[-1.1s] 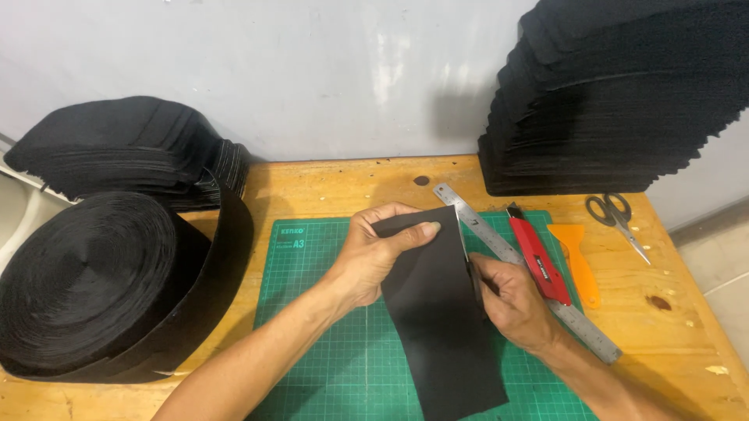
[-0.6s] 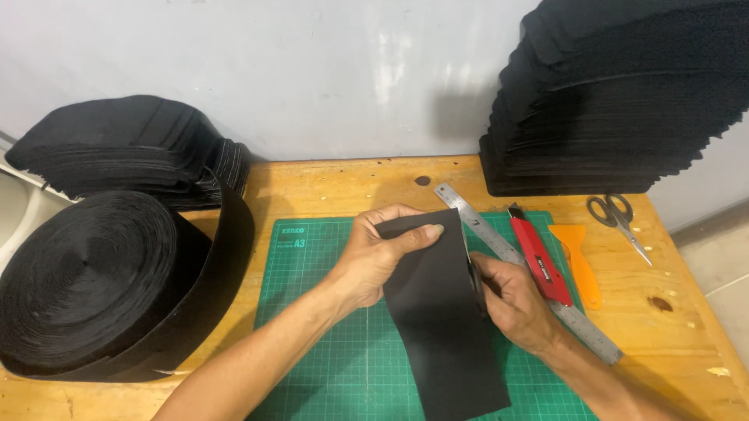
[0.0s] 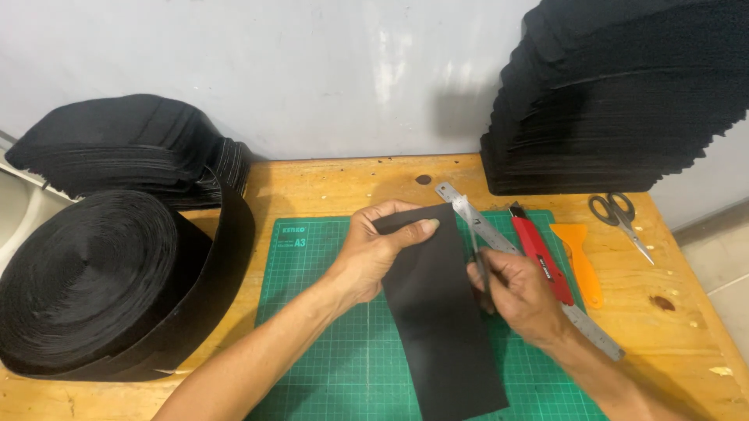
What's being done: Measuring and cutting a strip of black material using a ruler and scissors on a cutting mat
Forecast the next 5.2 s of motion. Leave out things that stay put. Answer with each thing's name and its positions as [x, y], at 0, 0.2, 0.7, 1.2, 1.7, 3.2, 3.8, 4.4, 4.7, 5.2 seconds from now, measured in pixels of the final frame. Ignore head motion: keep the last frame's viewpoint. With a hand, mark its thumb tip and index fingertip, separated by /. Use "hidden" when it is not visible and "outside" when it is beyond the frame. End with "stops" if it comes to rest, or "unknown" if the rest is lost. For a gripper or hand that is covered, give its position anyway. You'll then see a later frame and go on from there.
black fabric strip: [442, 311] [430, 303] [406, 272] [384, 266] [398, 267] [408, 277] [424, 273] [424, 273] [421, 274] [417, 274]
large black-handled scissors: [480, 260] [500, 237] [575, 205] [613, 211] [475, 258] [527, 241] [508, 268] [509, 274] [509, 274] [520, 277]
red utility knife: [540, 256] [540, 256] [540, 256] [540, 256] [540, 256] [540, 256] [540, 256] [516, 227] [525, 221] [536, 231]
left hand: [434, 224]/[426, 217] [422, 219]/[415, 203] [394, 200]/[383, 180] [376, 195]/[364, 181] [377, 191]/[370, 179] [383, 271]/[386, 262] [397, 288]/[394, 270] [398, 292]/[396, 268] [395, 293]/[389, 271] [391, 292]/[384, 273]
right hand: [474, 269]/[476, 291] [503, 244]/[481, 268] [589, 229]/[518, 225] [575, 236]/[555, 198] [460, 285]/[473, 255] [512, 262]/[531, 259] [512, 292]/[520, 286] [536, 248]/[539, 240] [534, 264]/[535, 255] [557, 285]/[559, 291]

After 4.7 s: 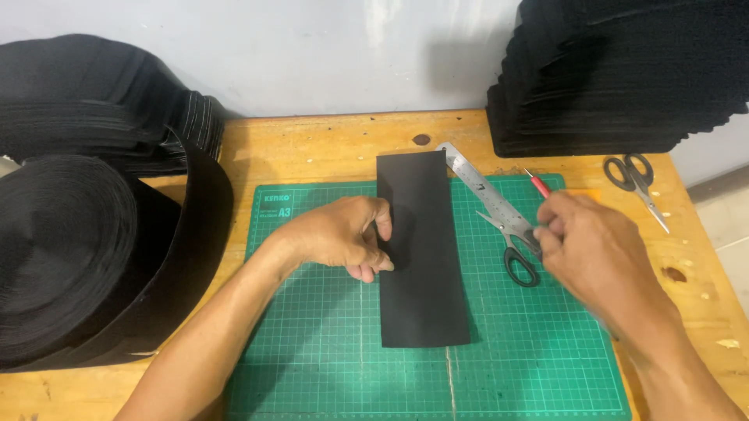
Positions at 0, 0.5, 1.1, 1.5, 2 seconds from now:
large black-handled scissors: [514, 246] [527, 250] [537, 271] stops
red utility knife: [548, 195] [556, 204] [568, 205] stops
right hand: [541, 236]/[543, 225] [566, 258]/[567, 264] [496, 210]/[504, 198] [502, 247]/[517, 225] [513, 222]/[525, 204]

